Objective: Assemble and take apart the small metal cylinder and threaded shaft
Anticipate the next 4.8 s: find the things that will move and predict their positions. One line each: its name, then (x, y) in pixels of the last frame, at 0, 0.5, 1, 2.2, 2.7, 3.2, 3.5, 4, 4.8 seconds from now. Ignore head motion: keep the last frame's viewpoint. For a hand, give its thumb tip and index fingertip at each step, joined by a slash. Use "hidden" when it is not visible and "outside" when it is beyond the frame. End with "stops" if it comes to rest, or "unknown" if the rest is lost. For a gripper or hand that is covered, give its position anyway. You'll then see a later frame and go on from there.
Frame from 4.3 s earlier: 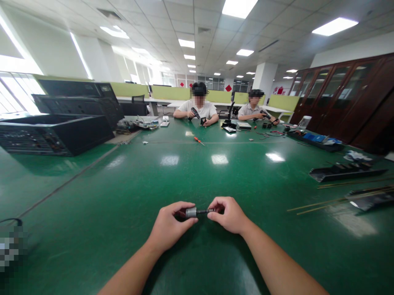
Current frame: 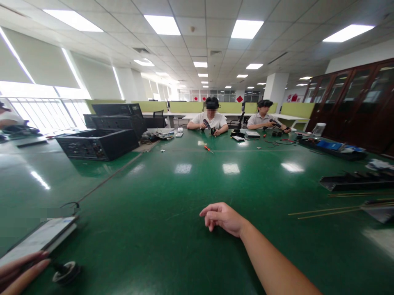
small metal cylinder with threaded shaft: (65, 271) (104, 236) (127, 214) (200, 213) stops

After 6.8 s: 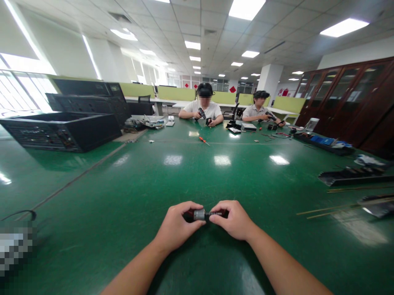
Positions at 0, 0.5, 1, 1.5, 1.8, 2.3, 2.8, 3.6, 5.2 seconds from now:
small metal cylinder with threaded shaft: (201, 215) (201, 214) (201, 214) (200, 214) (200, 214) (200, 213) (200, 212) (199, 211) (165, 192)
left hand: (203, 221)/(204, 210) (202, 221)/(203, 210) (203, 220)/(203, 209) (202, 220)/(203, 209) (203, 219)/(202, 209) (202, 220)/(201, 208) (201, 218)/(201, 208) (201, 217)/(201, 206) (174, 196)/(170, 193)
right hand: (211, 218)/(209, 217) (211, 218)/(210, 217) (212, 217)/(210, 217) (212, 217)/(211, 217) (212, 216)/(211, 216) (212, 215)/(212, 215) (213, 214)/(213, 214) (214, 214)/(213, 214) (229, 188)/(231, 207)

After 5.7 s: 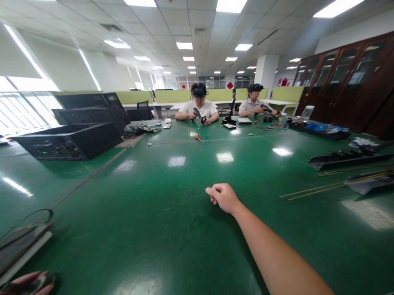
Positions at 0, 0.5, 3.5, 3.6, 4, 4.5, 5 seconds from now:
small metal cylinder with threaded shaft: (115, 221) outside hidden hidden (189, 196) (193, 205) (193, 206)
right hand: (207, 189)/(212, 199) (198, 208)/(195, 207) (198, 206)/(194, 204) (199, 203)/(197, 198) (206, 203)/(202, 189) (202, 208)/(197, 200) (200, 211)/(196, 203)

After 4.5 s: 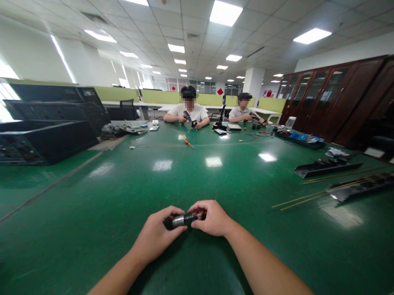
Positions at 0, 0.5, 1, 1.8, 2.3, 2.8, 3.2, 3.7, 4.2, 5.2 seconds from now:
right hand: (193, 225)/(187, 215) (191, 228)/(186, 219) (188, 226)/(186, 223) (188, 226)/(187, 224) stops

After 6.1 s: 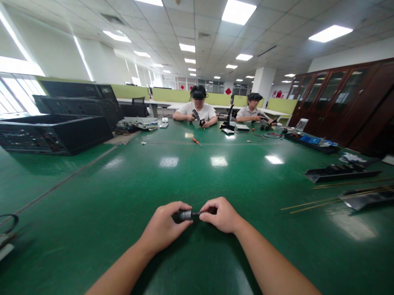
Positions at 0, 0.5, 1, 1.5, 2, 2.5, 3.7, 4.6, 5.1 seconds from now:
left hand: (189, 220)/(192, 213) (189, 220)/(191, 212) (188, 219)/(190, 211) (187, 218)/(189, 210) (187, 218)/(189, 209) (186, 217)/(188, 209) (185, 214)/(187, 206) unknown
right hand: (200, 218)/(199, 217) (201, 217)/(200, 217) (202, 215)/(200, 215) (202, 214)/(201, 214) (203, 214)/(202, 213) (204, 213)/(203, 213) (206, 211)/(206, 211) (211, 190)/(216, 202) (209, 197)/(213, 203)

